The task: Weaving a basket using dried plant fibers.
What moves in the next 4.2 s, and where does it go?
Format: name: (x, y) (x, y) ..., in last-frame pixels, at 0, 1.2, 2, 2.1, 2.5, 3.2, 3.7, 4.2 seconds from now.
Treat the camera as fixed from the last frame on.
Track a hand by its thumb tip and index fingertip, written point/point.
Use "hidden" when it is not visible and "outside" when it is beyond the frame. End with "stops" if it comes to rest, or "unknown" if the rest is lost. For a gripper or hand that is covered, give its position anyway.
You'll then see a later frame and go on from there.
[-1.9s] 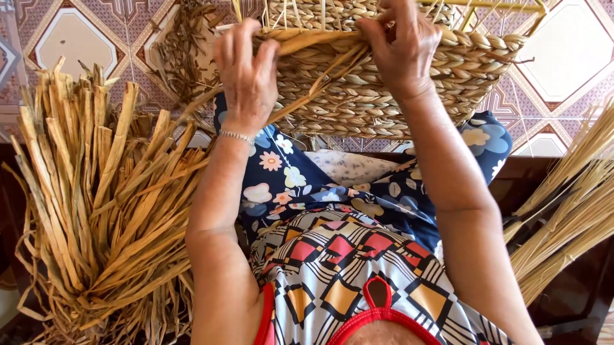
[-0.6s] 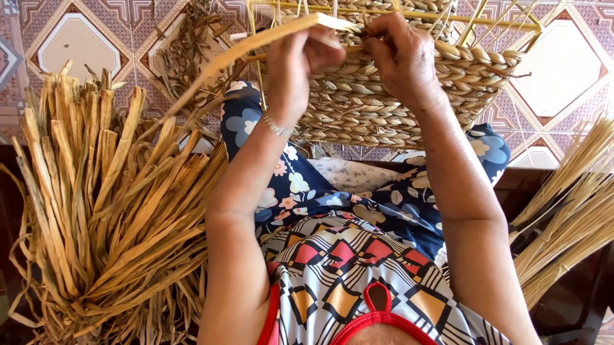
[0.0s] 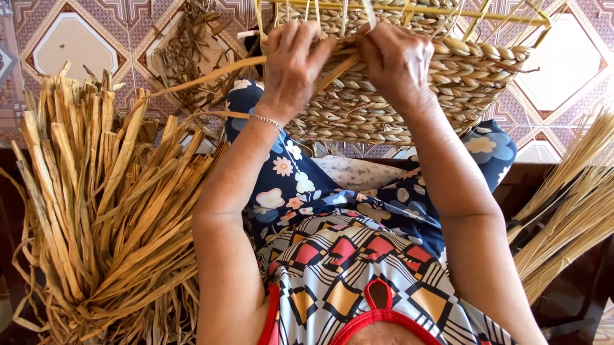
woven basket with yellow frame: (395, 72) (397, 71) (401, 69) (402, 68) (396, 71) (397, 68) (403, 70) (410, 68)
dried fiber weaving strands: (251, 62) (265, 59) (268, 45) (268, 44) (260, 44) (272, 37) (272, 88) (319, 50)
left hand: (330, 45)/(329, 39) (321, 62)/(317, 60) (328, 60)/(329, 56) (320, 60)/(325, 52) (341, 70)/(347, 53) (335, 12)/outside (310, 62)/(328, 72) (298, 32)/(300, 32)
right hand: (364, 30)/(368, 37) (360, 27)/(361, 29) (354, 52)/(358, 37) (354, 47)/(357, 34) (362, 32)/(369, 33) (363, 39)/(367, 38) (356, 31)/(359, 25) (363, 20)/(364, 31)

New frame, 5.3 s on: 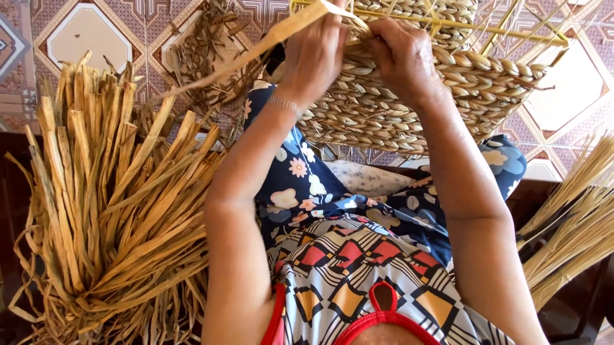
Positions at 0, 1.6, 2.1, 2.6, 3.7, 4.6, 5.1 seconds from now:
woven basket with yellow frame: (414, 79) (383, 92) (386, 89) (420, 79) (431, 81) (428, 75) (435, 72)
dried fiber weaving strands: (273, 40) (313, 60) (321, 55) (347, 49) (328, 58) (308, 51) (271, 55)
long dried fiber strand: hidden hidden hidden (184, 62) (240, 55) (347, 3) (175, 17)
right hand: (372, 37)/(373, 35) (383, 39)/(380, 43) (380, 32)/(379, 36) (385, 39)/(384, 42) (370, 24)/(369, 27) (368, 36)/(368, 36) (370, 36)/(371, 34)

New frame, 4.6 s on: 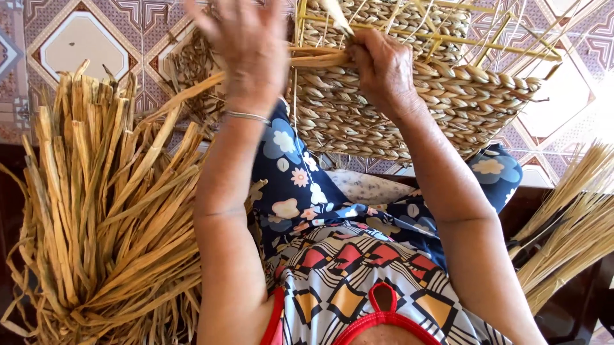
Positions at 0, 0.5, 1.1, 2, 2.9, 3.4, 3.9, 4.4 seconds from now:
woven basket with yellow frame: (414, 81) (421, 78) (421, 77) (421, 83) (418, 84) (425, 84) stops
dried fiber weaving strands: (297, 59) (261, 64) (245, 74) (306, 78) (258, 51) (252, 19) (301, 66) (302, 57)
long dried fiber strand: (334, 13) (166, 29) (310, 13) (301, 62) (240, 95) (225, 129) (292, 93) (307, 78)
left hand: (249, 6)/outside (331, 81)/(339, 60) (299, 5)/(306, 1) (291, 71)/(292, 73) (313, 49)/(318, 36) (285, 43)/(309, 59) (284, 50)/(280, 45) (313, 91)/(298, 48)
right hand: (355, 45)/(355, 45) (358, 44)/(358, 43) (356, 44)/(354, 41) (352, 31)/(359, 25) (346, 47)/(350, 42) (346, 34)/(345, 33) (339, 34)/(340, 44) (339, 29)/(335, 28)

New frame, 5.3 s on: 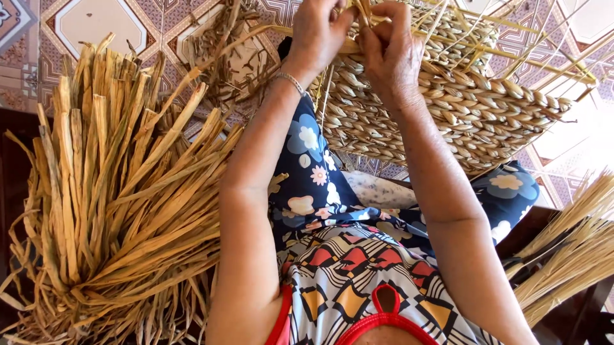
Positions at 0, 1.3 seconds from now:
left hand: (350, 12)/(343, 8) (343, 34)/(351, 30)
right hand: (368, 27)/(375, 13) (318, 56)/(343, 48)

